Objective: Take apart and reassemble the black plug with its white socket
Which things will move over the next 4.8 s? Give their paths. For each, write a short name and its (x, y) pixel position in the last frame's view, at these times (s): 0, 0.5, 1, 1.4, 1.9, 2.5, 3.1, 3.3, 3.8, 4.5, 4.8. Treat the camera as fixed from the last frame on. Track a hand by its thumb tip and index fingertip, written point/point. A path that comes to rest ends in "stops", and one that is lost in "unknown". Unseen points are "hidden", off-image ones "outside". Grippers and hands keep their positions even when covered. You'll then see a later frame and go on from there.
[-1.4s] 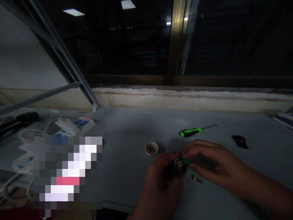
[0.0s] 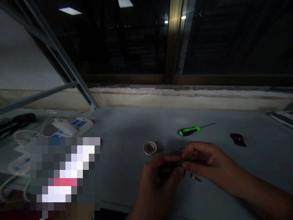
black plug body half: (172, 168) (176, 169) (176, 162) (178, 162) (180, 163) (179, 169) (179, 173) (179, 173) (175, 168) (176, 170) (169, 172)
small green switch piece: (179, 163) (179, 164) (166, 163) (170, 163) (171, 164) hidden hidden hidden hidden hidden (162, 176)
metal plug prong: (181, 149) (181, 149) (181, 149) (183, 151) (184, 157) (183, 162) (182, 168) (181, 168) (178, 160) (182, 161) (180, 164)
metal plug prong: (195, 178) (195, 178) (195, 178) (195, 178) (195, 178) (195, 178) (195, 178) (195, 178) (193, 177) (184, 166) (182, 166)
left hand: (184, 170)/(182, 163) (178, 165)/(174, 163) (170, 162)/(165, 152) (175, 165)/(175, 157) (180, 165)/(178, 159) (181, 167)/(179, 168) (184, 171)/(183, 170) (180, 169)/(180, 169) (173, 163)/(175, 157) (176, 163)/(176, 160) (183, 171)/(176, 167)
right hand: (181, 165)/(183, 164) (189, 156)/(186, 159) (188, 151)/(182, 147) (188, 150)/(187, 154) (189, 157)/(188, 159) (185, 163)/(190, 166) (181, 167)/(192, 167) (185, 169)/(187, 159) (196, 177)/(196, 182) (189, 168)/(187, 173) (189, 173)/(186, 179)

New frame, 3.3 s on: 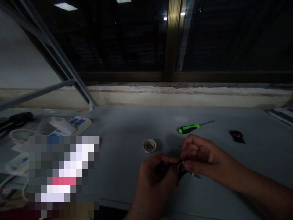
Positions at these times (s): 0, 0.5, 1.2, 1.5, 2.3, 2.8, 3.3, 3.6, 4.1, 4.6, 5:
black plug body half: (178, 170) (174, 165) (176, 167) (169, 169) (168, 173) (167, 168) (172, 162) (175, 165) (175, 170) stops
small green switch piece: hidden hidden hidden (162, 173) (160, 176) (160, 172) (165, 168) (168, 167) hidden hidden hidden
metal plug prong: (180, 165) (178, 157) (181, 158) (179, 161) (181, 166) (178, 158) (179, 155) (181, 158) hidden hidden hidden
metal plug prong: (195, 175) (192, 174) (183, 163) (182, 163) (183, 168) (181, 163) (182, 159) (184, 162) hidden hidden hidden
black plug cover half: (237, 136) (237, 136) (237, 136) (237, 136) (237, 136) (234, 133) (233, 131) (194, 155) (181, 168) (180, 166) (177, 167)
left hand: (180, 166)/(180, 166) (172, 160)/(175, 154) (175, 160)/(175, 157) (183, 168)/(176, 164) (183, 173)/(174, 168) (180, 164)/(175, 160) (165, 155)/(171, 151) (165, 154)/(173, 153) (169, 160)/(174, 156) (178, 166)/(175, 158) (188, 171)/(187, 163)
right hand: (184, 166)/(186, 156) (195, 173)/(196, 179) (189, 165)/(187, 170) (189, 170)/(186, 176) (193, 176)/(194, 187) (208, 138)/(206, 132) (225, 135)/(224, 132) (199, 160)/(190, 150) (182, 175)/(173, 170) stops

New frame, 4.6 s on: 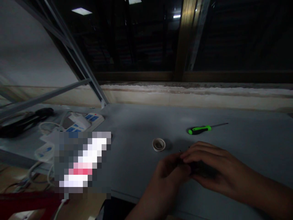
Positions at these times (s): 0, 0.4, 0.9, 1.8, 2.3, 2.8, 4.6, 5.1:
black plug body half: (187, 168) (185, 168) (185, 167) (185, 167) (185, 170) (194, 146) (195, 154) (194, 154)
black plug cover half: (192, 166) (188, 166) (187, 163) (186, 164) (185, 169) (194, 145) (195, 152) (194, 152)
smartphone with lit screen: (86, 162) (86, 162) (86, 162) (86, 162) (86, 162) (90, 155) (88, 161) (90, 158)
left hand: (188, 166)/(185, 157) (200, 171)/(198, 163) (188, 165)/(183, 155) (193, 168)/(188, 153) (204, 177)/(180, 151) (110, 153)/(100, 138) (92, 170)/(84, 151) unknown
right hand: (192, 175)/(183, 165) (192, 175)/(184, 167) (195, 172)/(188, 161) (192, 174)/(186, 161) (196, 170)/(187, 163) (201, 149)/(197, 141) (203, 156)/(199, 150) (203, 157)/(198, 152)

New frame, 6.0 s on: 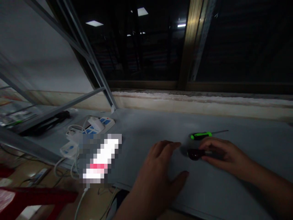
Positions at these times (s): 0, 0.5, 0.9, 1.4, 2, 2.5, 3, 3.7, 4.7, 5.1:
black plug body half: (195, 155) (196, 165) (140, 133) (150, 137) (167, 141) (178, 150) (182, 149) (183, 146) (186, 147) (186, 147)
black plug cover half: (195, 153) (196, 163) (140, 134) (150, 137) (167, 142) (178, 151) (182, 150) (184, 146) (186, 148) (186, 148)
small dark screw: (183, 154) (183, 154) (183, 154) (183, 151) (184, 146) (191, 140) (189, 145) (189, 143) (191, 140) (198, 171)
left hand: (184, 176)/(183, 146) (200, 180)/(202, 163) (139, 136)/(137, 132) (147, 138)/(145, 132) (163, 141)/(159, 132) (189, 156)/(182, 146) (191, 155)/(188, 143) (189, 151)/(184, 141) (194, 157)/(186, 141) (194, 156)/(185, 142)
right hand: (201, 156)/(200, 152) (206, 170)/(206, 166) (196, 154)/(188, 149) (188, 157)/(181, 161) (186, 149)/(185, 153) (195, 141)/(194, 139) (191, 149)/(187, 148) (189, 144)/(187, 144) (188, 140)/(189, 149) (190, 144)/(190, 152)

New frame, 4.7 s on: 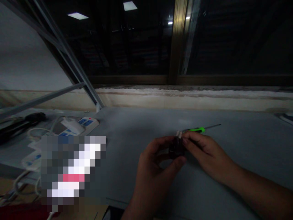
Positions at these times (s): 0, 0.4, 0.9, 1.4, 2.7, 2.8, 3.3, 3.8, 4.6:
black plug body half: (177, 149) (177, 149) (167, 142) (159, 139) (164, 159) (169, 159) (173, 160) (149, 147) (154, 151)
black plug cover half: (177, 149) (177, 149) (168, 143) (159, 139) (164, 160) (170, 160) (173, 161) (149, 148) (154, 152)
small dark screw: (183, 139) (191, 177) (191, 177) (202, 184) (182, 153) (180, 156) (174, 161) hidden hidden
white round socket: (155, 148) (155, 148) (155, 148) (155, 148) (155, 148) (155, 148) (155, 148) (160, 144) (169, 135)
left hand: (186, 160)/(177, 141) (186, 159)/(176, 142) (171, 147)/(166, 138) (155, 141)/(152, 131) (158, 157)/(161, 144) (165, 160)/(166, 146) (176, 168)/(172, 150) (146, 149)/(146, 136) (151, 150)/(154, 140)
right hand: (179, 140)/(180, 150) (181, 144)/(182, 153) (199, 165)/(200, 162) (210, 182)/(206, 189) (187, 152)/(188, 153) (185, 155)/(187, 155) (181, 162)/(182, 164) (174, 153)/(169, 142) (169, 143)/(161, 127)

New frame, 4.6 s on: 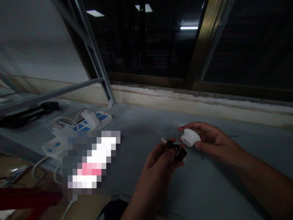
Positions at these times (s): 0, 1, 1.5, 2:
white round socket: (190, 137) (191, 142) (187, 143) (182, 154)
left hand: (176, 150)/(174, 141) (180, 147)/(178, 138) (178, 145)/(175, 138) (175, 143)/(174, 140)
right hand: (192, 145)/(185, 128) (194, 149)/(187, 135) (193, 150)/(187, 142) (188, 163)/(178, 157)

